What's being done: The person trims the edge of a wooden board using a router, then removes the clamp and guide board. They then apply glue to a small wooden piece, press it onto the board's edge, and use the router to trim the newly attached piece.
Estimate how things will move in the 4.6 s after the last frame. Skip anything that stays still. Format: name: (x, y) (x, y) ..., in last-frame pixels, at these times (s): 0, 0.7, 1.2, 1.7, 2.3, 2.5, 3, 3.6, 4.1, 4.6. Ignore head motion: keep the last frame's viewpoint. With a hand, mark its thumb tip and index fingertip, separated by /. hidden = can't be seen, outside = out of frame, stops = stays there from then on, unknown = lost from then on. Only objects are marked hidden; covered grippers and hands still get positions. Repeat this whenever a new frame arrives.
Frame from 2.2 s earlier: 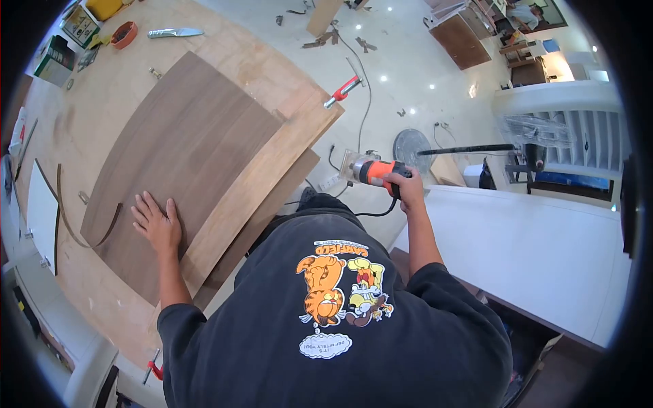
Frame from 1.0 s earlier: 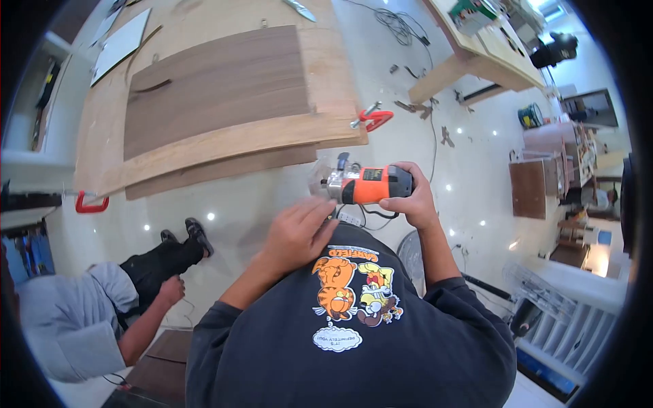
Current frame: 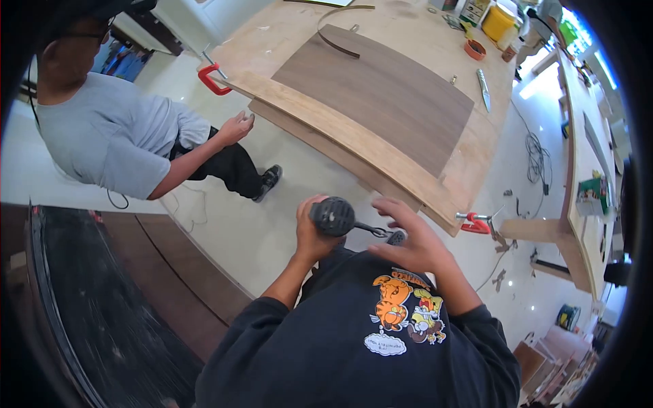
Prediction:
orange and black trim router: (333, 217) (331, 243) (330, 252) (386, 269) (379, 308) (360, 309) (356, 293) (365, 285) (372, 287) (414, 285)
left hand: (343, 231)/(327, 201) (350, 249)/(322, 230) (349, 257)/(318, 243) (406, 267)/(376, 265) (398, 301)/(375, 302) (379, 306)/(352, 306) (377, 293)/(349, 288) (383, 286)/(359, 281) (392, 284)/(369, 281) (430, 279)/(413, 279)
right hand: (376, 253)/(377, 206) (495, 178)/(489, 173) (478, 194)/(477, 192) (486, 218)/(486, 219) (481, 216)/(484, 219) (477, 213)/(482, 217) (477, 209)/(482, 214) (477, 208)/(480, 209) (475, 213)/(478, 211) (485, 233)/(478, 220)

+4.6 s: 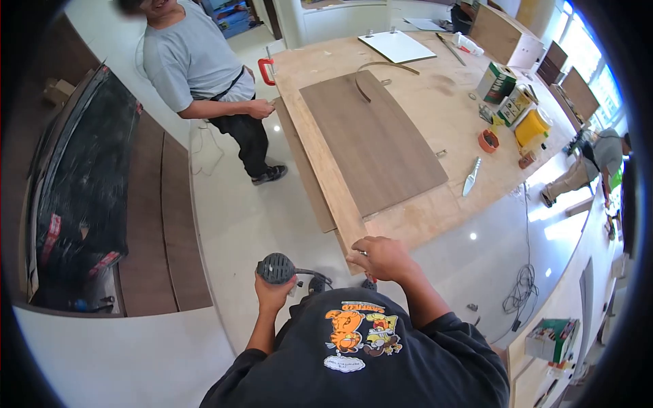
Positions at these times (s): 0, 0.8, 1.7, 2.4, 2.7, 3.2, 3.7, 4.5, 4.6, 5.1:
orange and black trim router: (276, 269) (275, 292) (272, 261) (264, 322) (269, 304) (273, 302) (270, 309) stops
left hand: (294, 277)/(279, 264) (293, 292)/(276, 285) (285, 272)/(272, 260) (267, 332)/(256, 325) (272, 316)/(262, 306) (278, 313)/(263, 304) (280, 318)/(261, 311) stops

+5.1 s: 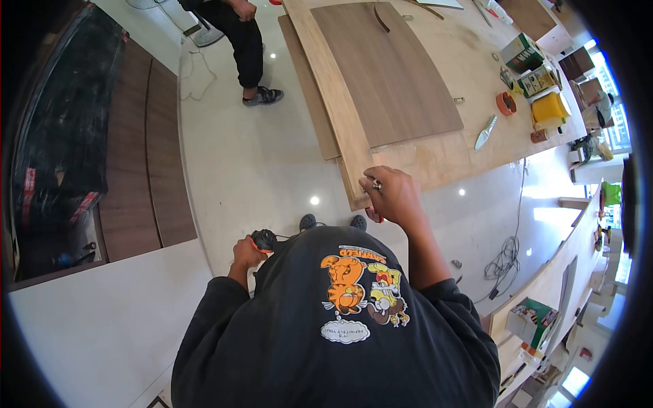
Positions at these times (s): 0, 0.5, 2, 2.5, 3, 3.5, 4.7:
orange and black trim router: (263, 242) (265, 240) (313, 150) (319, 149) (316, 149) (317, 143) (305, 182)
left hand: (265, 255)/(253, 243) (271, 252)/(253, 241) (332, 163)/(319, 142) (339, 161)/(326, 143) (328, 168)/(328, 151) (322, 165)/(329, 149) (306, 208)/(310, 175)
right hand: (364, 181)/(370, 178) (364, 180)/(370, 177) (367, 181)/(371, 179) (369, 179)/(373, 176) (372, 176)/(378, 173) (377, 180)/(382, 176) (278, 205)/(325, 168)

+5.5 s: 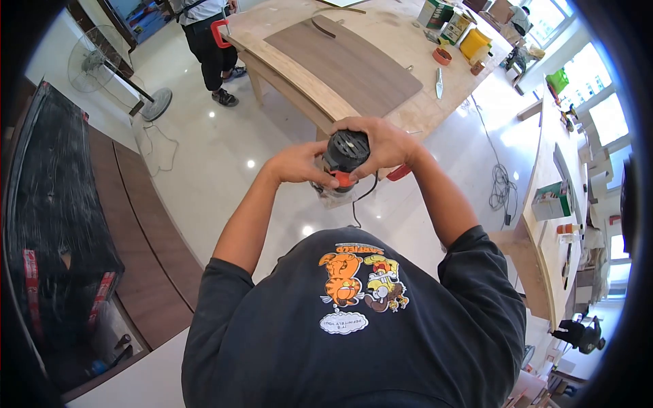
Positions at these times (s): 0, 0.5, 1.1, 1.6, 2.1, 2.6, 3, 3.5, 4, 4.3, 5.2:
orange and black trim router: (344, 160) (335, 145) (324, 131) (322, 172) (313, 171) (323, 133) (330, 122) (313, 124) (321, 121) (330, 114) (326, 121)
left hand: (335, 189)/(342, 157) (338, 172)/(334, 149) (341, 159)/(332, 134) (316, 206)/(332, 167) (318, 201)/(326, 170) (337, 155)/(333, 135) (342, 140)/(339, 120) (324, 145)/(321, 124) (335, 136)/(327, 124) (346, 129)/(335, 112) (340, 138)/(335, 123)
right hand: (357, 176)/(335, 135) (337, 157)/(337, 120) (320, 148)/(336, 117) (343, 187)/(308, 147) (340, 165)/(338, 161) (362, 124)/(356, 120) (364, 154)/(361, 155) (370, 118)/(363, 121) (293, 147)/(299, 123) (307, 164)/(310, 141) (367, 253)/(366, 248)

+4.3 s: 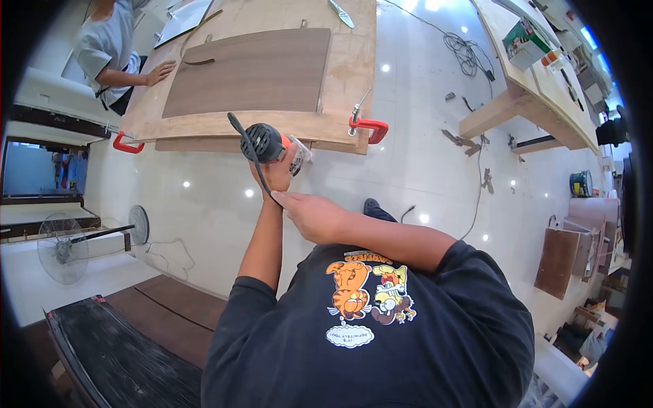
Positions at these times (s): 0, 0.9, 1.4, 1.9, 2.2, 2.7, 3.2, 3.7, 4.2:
orange and black trim router: (269, 146) (272, 155) (248, 178) (209, 194) (226, 220) (245, 232) (295, 185) (300, 153) (303, 150)
left hand: (295, 147)/(273, 139) (297, 158)/(282, 148) (262, 177)/(245, 164) (220, 191)/(210, 181) (236, 220)/(220, 207) (242, 243)/(233, 219) (294, 181)/(276, 179) (318, 138)/(298, 144) (320, 138)/(301, 141)
right hand: (290, 218)/(275, 194) (401, 219)/(398, 214) (431, 232)/(434, 230) (445, 254)/(447, 252) (439, 227)/(442, 224) (429, 187)/(431, 184) (461, 139)/(463, 143) (394, 58)/(392, 60) (333, 124)/(299, 117)

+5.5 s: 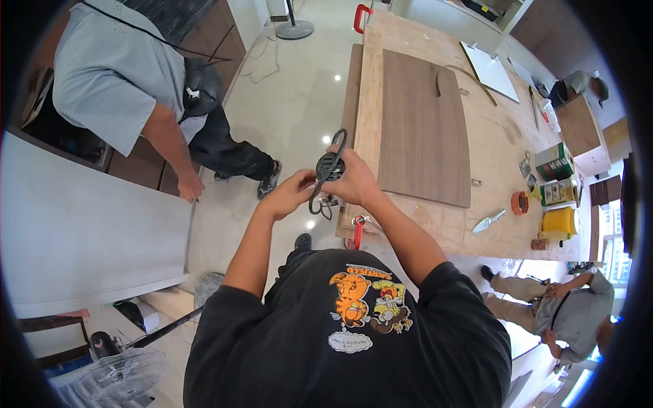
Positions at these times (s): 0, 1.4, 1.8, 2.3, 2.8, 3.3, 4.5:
left hand: (320, 196)/(319, 175) (281, 158)/(279, 163) (245, 143)/(247, 159) (271, 176)/(276, 171) (162, 343)/(178, 383) (299, 190)/(299, 178) (337, 200)/(340, 186)
right hand: (323, 186)/(332, 152) (316, 186)/(328, 151) (318, 185)/(328, 151) (318, 184)/(328, 152) (316, 185)/(327, 152) (321, 185)/(330, 151) (383, 240)/(381, 236)

